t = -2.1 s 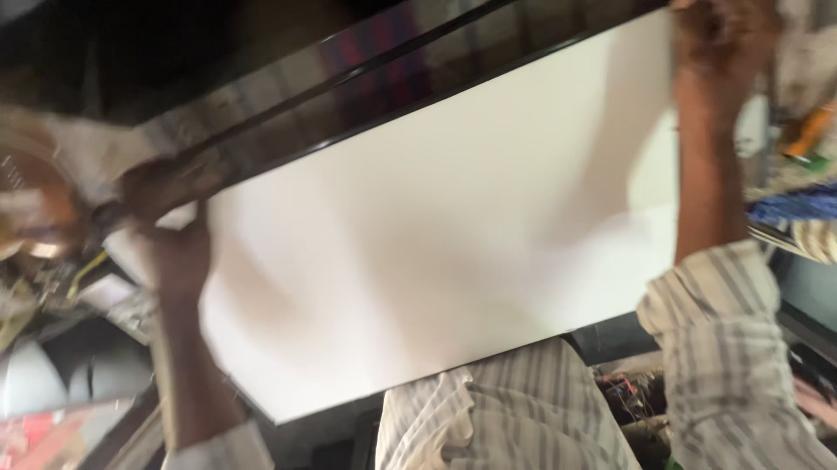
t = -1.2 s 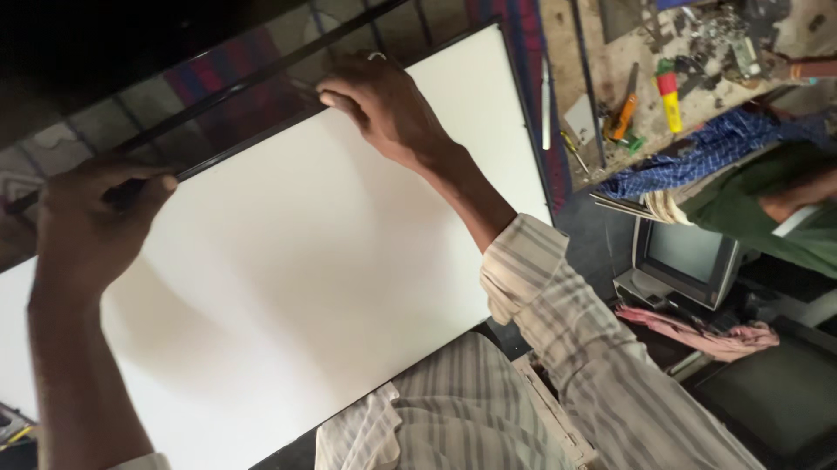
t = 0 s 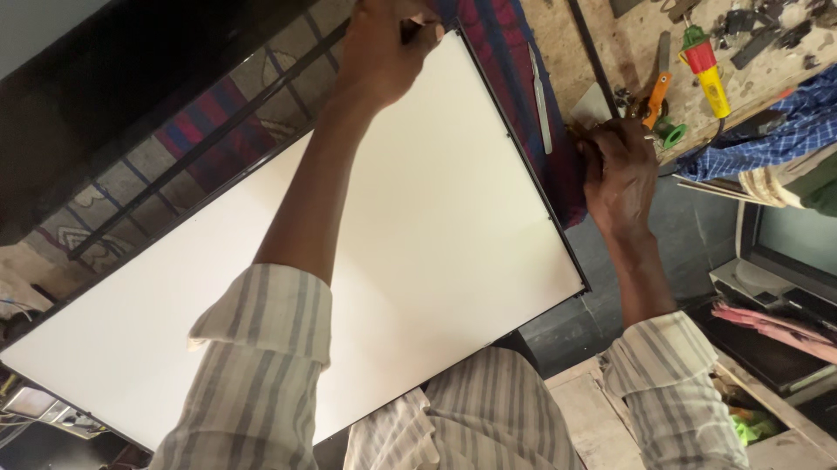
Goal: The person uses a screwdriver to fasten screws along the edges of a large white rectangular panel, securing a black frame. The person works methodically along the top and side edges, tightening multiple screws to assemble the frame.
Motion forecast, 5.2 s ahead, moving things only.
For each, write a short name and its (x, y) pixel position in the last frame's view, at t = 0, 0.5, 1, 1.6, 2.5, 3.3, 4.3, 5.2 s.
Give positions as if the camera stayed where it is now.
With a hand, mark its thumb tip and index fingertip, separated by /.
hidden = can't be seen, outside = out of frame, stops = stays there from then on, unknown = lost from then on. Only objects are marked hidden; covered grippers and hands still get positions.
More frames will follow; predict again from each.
small yellow-handled screwdriver: (579, 131) (609, 121) (520, 67) (368, 106) (338, 140) (364, 126) (327, 140) (316, 138)
left hand: (440, 23)/(427, 27) (401, 65)/(402, 47) (356, 92)/(359, 80) (338, 116)/(334, 110) (355, 115)/(344, 117) (357, 113)/(341, 105) (349, 116)/(333, 106) (337, 121)/(346, 101)
right hand: (586, 143)/(592, 143) (601, 133)/(628, 95) (512, 71)/(538, 43) (381, 107)/(378, 92) (351, 135)/(340, 123) (370, 121)/(372, 122) (348, 122)/(318, 105) (330, 135)/(314, 99)

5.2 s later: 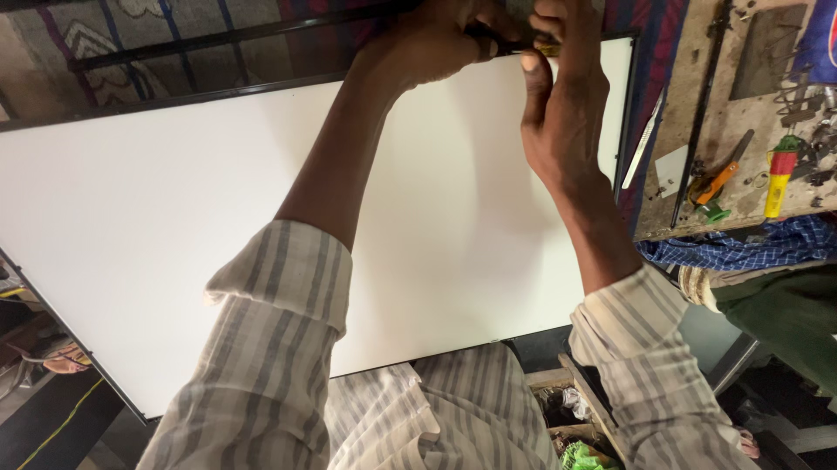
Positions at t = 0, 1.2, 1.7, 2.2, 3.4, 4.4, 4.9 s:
small yellow-handled screwdriver: (539, 47) (556, 46) (405, 73) (383, 78) (370, 77) (355, 79) (356, 85)
left hand: (500, 46)/(519, 31) (416, 45)/(428, 39) (376, 62)/(372, 56) (373, 60)/(372, 60) (373, 55)/(376, 50) (352, 68)/(360, 52) (347, 73)/(356, 52)
right hand: (532, 54)/(560, 5) (549, 36)/(551, 20) (416, 67)/(406, 50) (390, 72)/(381, 55) (383, 58)/(375, 47) (361, 66)/(349, 43) (345, 79)/(345, 37)

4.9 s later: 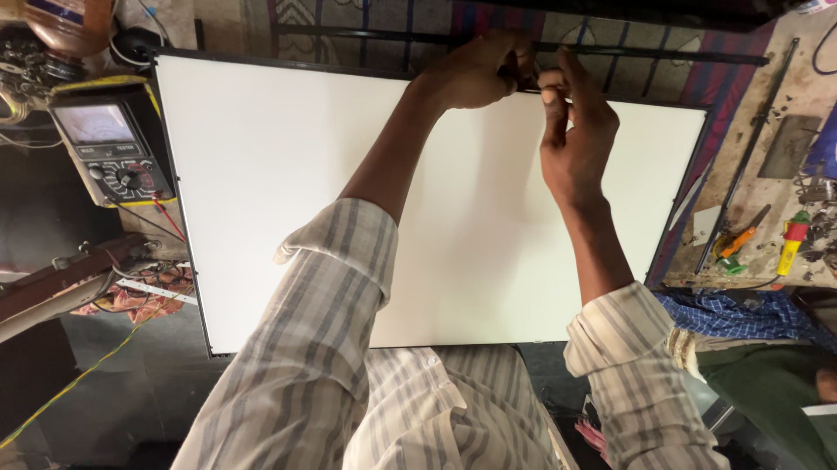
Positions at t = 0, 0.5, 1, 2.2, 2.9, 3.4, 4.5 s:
small yellow-handled screwdriver: (549, 91) (545, 93) (549, 94) (410, 85) (368, 84) (352, 87) (361, 82)
left hand: (513, 86)/(529, 72) (510, 87)/(521, 73) (439, 66)/(456, 67) (389, 73)/(397, 65) (373, 74)/(388, 69) (359, 75)/(378, 72) (347, 78)/(370, 69)
right hand: (543, 85)/(557, 57) (546, 83)/(559, 57) (545, 86)/(542, 73) (396, 75)/(412, 86) (383, 64)/(375, 58) (370, 74)/(354, 61) (374, 78)/(361, 76)

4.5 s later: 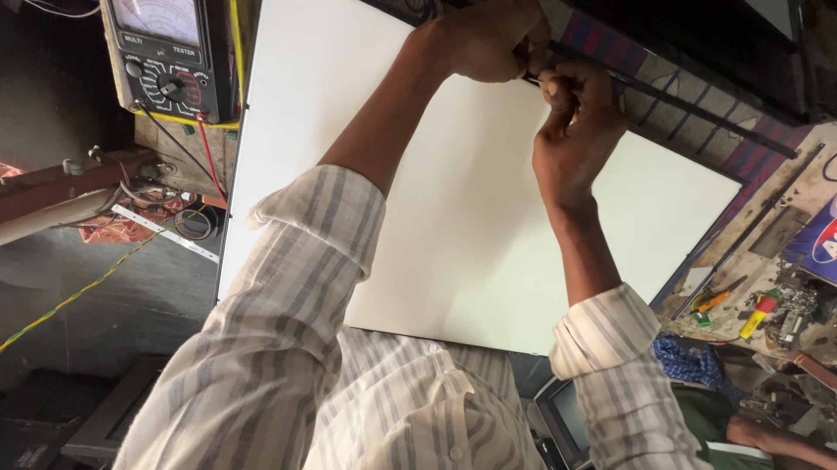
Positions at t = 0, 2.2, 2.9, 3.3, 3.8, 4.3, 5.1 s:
small yellow-handled screwdriver: (549, 82) (418, 21) (427, 18) (424, 15) (416, 12) (417, 18) (412, 23)
left hand: (507, 66)/(533, 65) (418, 20)/(427, 1) unknown
right hand: (564, 82)/(556, 77) (432, 14)/(421, 9) (441, 7)/(435, 0) (451, 10)/outside (442, 11)/outside (443, 16)/outside (429, 15)/outside

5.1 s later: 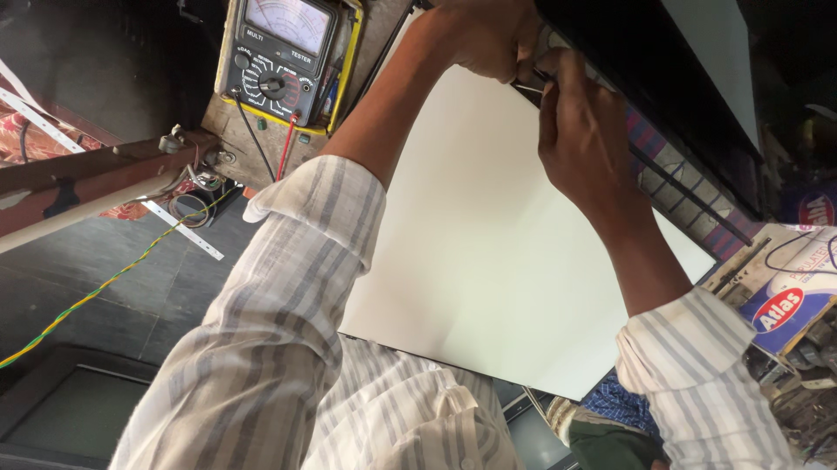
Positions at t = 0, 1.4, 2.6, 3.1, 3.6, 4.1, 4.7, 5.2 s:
left hand: (504, 80)/(520, 67) (520, 69)/(524, 52) (512, 94)/(520, 73) (516, 70)/(528, 71) (535, 60)/(542, 63) (537, 70)/(537, 62) (514, 74)/(535, 67) (512, 74)/(530, 75)
right hand: (549, 86)/(546, 72) (555, 105)/(559, 110) (537, 92)/(548, 95) (551, 107)/(537, 92) (576, 119)/(582, 130) (557, 116)/(559, 81) (535, 96)/(545, 105) (559, 120)/(560, 124)

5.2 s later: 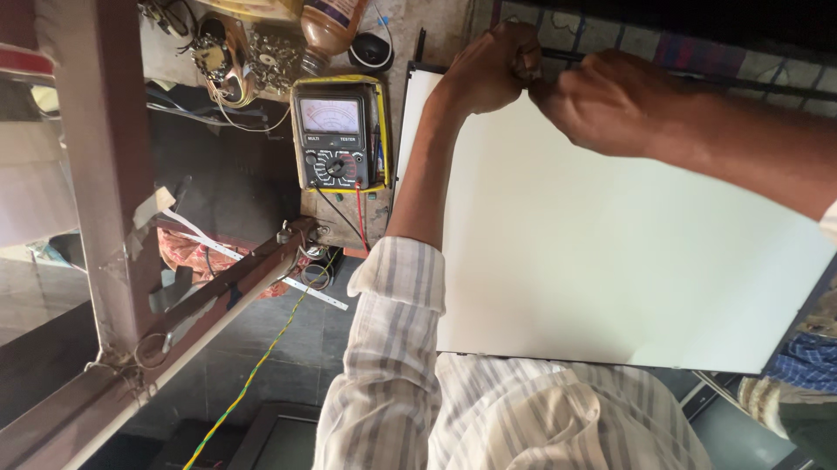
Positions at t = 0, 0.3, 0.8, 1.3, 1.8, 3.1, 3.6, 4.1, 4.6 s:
small yellow-handled screwdriver: (537, 85) (532, 88) (539, 92) (543, 83) (558, 88) (734, 133) outside outside outside
left hand: (509, 75)/(526, 68) (512, 78)/(527, 68) (527, 68)/(531, 62) (535, 68)/(531, 58) (522, 76)/(531, 62) (548, 97)/(548, 84) (546, 97)/(540, 81) (505, 103)/(483, 85) (396, 205)/(390, 207)
right hand: (563, 99)/(567, 102) (544, 87)/(543, 105) (538, 95)/(543, 85) (557, 79)/(544, 76) (547, 75)/(550, 72) (717, 123)/(728, 112) outside unknown

